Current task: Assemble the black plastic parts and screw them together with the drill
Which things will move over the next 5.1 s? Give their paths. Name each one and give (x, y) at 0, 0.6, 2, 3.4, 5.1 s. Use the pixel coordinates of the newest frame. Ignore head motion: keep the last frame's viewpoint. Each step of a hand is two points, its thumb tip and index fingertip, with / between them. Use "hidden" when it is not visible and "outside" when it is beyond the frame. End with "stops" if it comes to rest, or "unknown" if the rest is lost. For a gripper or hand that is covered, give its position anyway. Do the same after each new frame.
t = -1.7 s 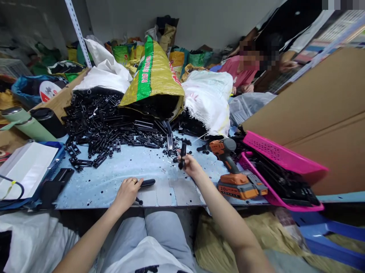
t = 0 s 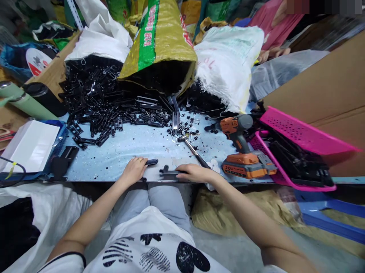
black plastic channel housing: (149, 162) (143, 165) (152, 162) (149, 162) (161, 205)
short black plastic link: (142, 178) hidden (143, 171) (141, 171) hidden
long black plastic arm: (174, 173) (164, 169) (176, 168) (167, 166) (173, 204)
left hand: (146, 165)/(149, 160) (159, 176)/(154, 160) (146, 141)/(150, 140) (135, 164)/(140, 158) (145, 210)/(162, 185)
right hand: (178, 177)/(178, 175) (164, 173)/(168, 169) (197, 132)/(196, 132) (162, 167)/(159, 162) (169, 179)/(153, 168)

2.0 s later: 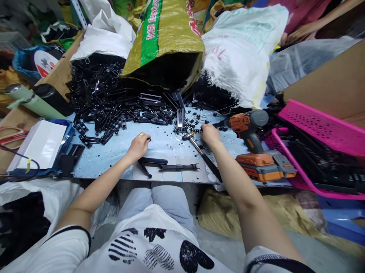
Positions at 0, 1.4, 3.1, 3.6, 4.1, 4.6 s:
black plastic channel housing: (154, 162) (151, 161) (160, 206) (142, 131) (139, 132) (139, 132)
long black plastic arm: (179, 168) (170, 165) (172, 206) hidden hidden hidden
black plastic channel housing: (180, 118) (180, 118) (180, 118) (178, 107) (158, 139) (151, 150)
short black plastic link: hidden hidden hidden hidden (112, 143) (136, 158)
left hand: (148, 140)/(152, 139) (137, 163)/(142, 156) (142, 212)/(161, 187) (130, 128)/(127, 124) (117, 144)/(114, 140) (135, 159)/(137, 151)
right hand: (204, 129)/(202, 129) (164, 166)/(162, 161) (167, 181)/(152, 169) (173, 116)/(181, 106) (156, 140)/(157, 132) (150, 154)/(148, 145)

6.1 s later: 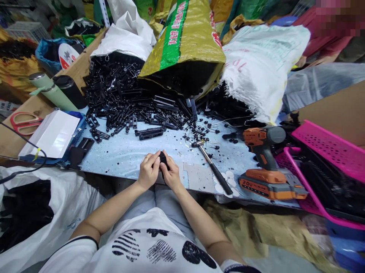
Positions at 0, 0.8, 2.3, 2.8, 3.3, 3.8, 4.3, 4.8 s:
black plastic channel housing: (164, 161) (165, 165) (159, 163) (159, 164) (154, 164) (165, 165) (165, 165) (162, 166)
short black plastic link: (157, 160) (156, 178) (151, 176) (152, 177) (154, 176) (155, 174) (155, 174) (153, 172)
long black plastic arm: hidden hidden (315, 127) (176, 178) (176, 170) (180, 172) (187, 175) (181, 174)
left hand: (158, 159)/(162, 151) (158, 165)/(164, 160) (157, 166)/(160, 160) (162, 167)/(165, 161) (168, 175)/(165, 162) (182, 152)/(181, 146) (177, 139)/(177, 136) (148, 158)/(148, 154)
right hand: (161, 164)/(162, 150) (212, 113)/(214, 117) (284, 122)/(288, 106) (176, 182)/(176, 177) (172, 173)/(174, 170) (177, 174)/(180, 171) (218, 148)/(216, 146) (177, 163)/(176, 163)

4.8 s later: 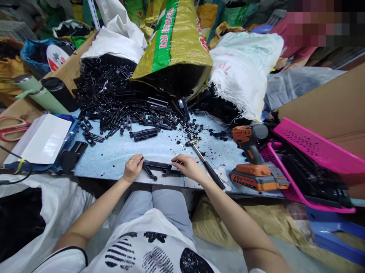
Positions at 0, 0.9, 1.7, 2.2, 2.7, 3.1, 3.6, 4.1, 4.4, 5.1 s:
black plastic channel housing: (158, 165) (163, 167) (156, 222) (149, 153) (144, 139) stops
long black plastic arm: (177, 172) (177, 172) (178, 222) hidden hidden hidden hidden hidden hidden hidden
black plastic channel housing: hidden hidden hidden (178, 109) (179, 112) (166, 154) (161, 161) (164, 160) (162, 159) (158, 170)
short black plastic link: hidden hidden hidden hidden hidden (128, 118) (144, 161) (150, 163) (152, 159) (148, 176)
left hand: (144, 159)/(144, 155) (164, 175)/(167, 163) (146, 211)/(156, 213) (154, 159)/(150, 147) (132, 118)/(128, 118) (130, 120)/(129, 119) (143, 164)/(146, 160) (152, 162)/(154, 153) (152, 161)/(154, 150) (147, 166)/(147, 155)
right hand: (173, 162)/(171, 163) (174, 175)/(171, 164) (182, 232)/(174, 212) (167, 123)/(169, 120) (173, 122)/(177, 117) (165, 158)/(170, 146) (163, 165)/(161, 154) (162, 164)/(157, 151) (160, 166)/(158, 150) (178, 128)/(180, 122)

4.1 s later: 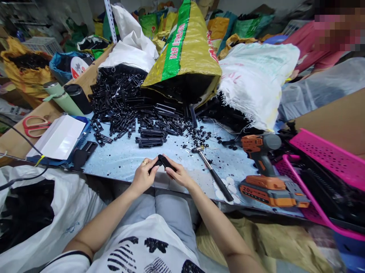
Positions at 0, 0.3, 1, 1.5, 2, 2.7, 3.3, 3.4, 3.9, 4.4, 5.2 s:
black plastic channel housing: (168, 164) (166, 163) (161, 174) (163, 170) (158, 170) (155, 170) (153, 171) (152, 171) (152, 169) (152, 170) (167, 170)
short black plastic link: (154, 165) (157, 162) (151, 179) (155, 182) hidden hidden hidden hidden hidden hidden (158, 178)
long black plastic arm: hidden hidden hidden hidden (193, 153) (180, 160) (174, 179) (174, 180) (173, 177) (171, 173) (189, 179)
left hand: (157, 165)/(159, 156) (156, 163)/(159, 153) (151, 169)/(152, 158) (156, 170)/(160, 165) (172, 163)/(172, 152) (164, 174)/(167, 168) (171, 184)/(167, 168) (170, 184)/(166, 168) (166, 180)/(166, 164) (167, 178)/(166, 166) (181, 149)/(183, 149)
right hand: (166, 168)/(162, 155) (164, 169)/(163, 153) (184, 134)/(186, 129) (208, 109)/(215, 110) (205, 156)/(206, 150) (178, 155)/(184, 153) (173, 182)/(177, 179) (174, 182)/(177, 178) (174, 179)/(177, 175) (178, 173)/(174, 170) (208, 141)/(209, 143)

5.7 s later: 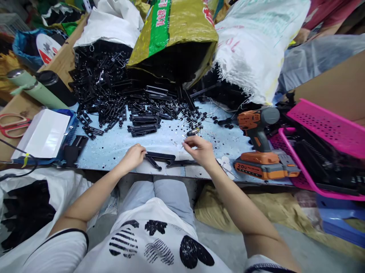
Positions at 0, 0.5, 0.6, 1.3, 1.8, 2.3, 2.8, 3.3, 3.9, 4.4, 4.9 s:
black plastic channel housing: (160, 156) (161, 156) (161, 156) (163, 157) (164, 158) (167, 197) (150, 150) (143, 137) stops
long black plastic arm: (185, 163) (183, 162) (183, 162) (185, 163) (180, 162) (188, 197) hidden hidden hidden hidden hidden
black plastic channel housing: hidden hidden hidden hidden hidden hidden hidden (155, 91) (172, 149) (165, 154) (162, 152)
short black plastic link: hidden hidden hidden hidden hidden hidden hidden hidden (131, 145) (149, 150) (152, 148)
left hand: (146, 151)/(148, 154) (149, 154)/(153, 151) (149, 154)/(152, 150) (152, 156)/(154, 151) (167, 166)/(169, 153) (161, 184)/(159, 181) (157, 157)/(155, 145) (115, 120)/(112, 117) (134, 146)/(133, 140) (154, 150)/(155, 140) (152, 148)/(153, 137)
right hand: (185, 143)/(186, 143) (175, 155)/(175, 155) (175, 156)/(175, 156) (214, 181)/(213, 171) (176, 166)/(172, 156) (192, 197)/(189, 187) (151, 115)/(151, 108) (158, 94)/(162, 89) (176, 150)/(176, 138) (161, 146)/(155, 136) (159, 149)/(155, 135)

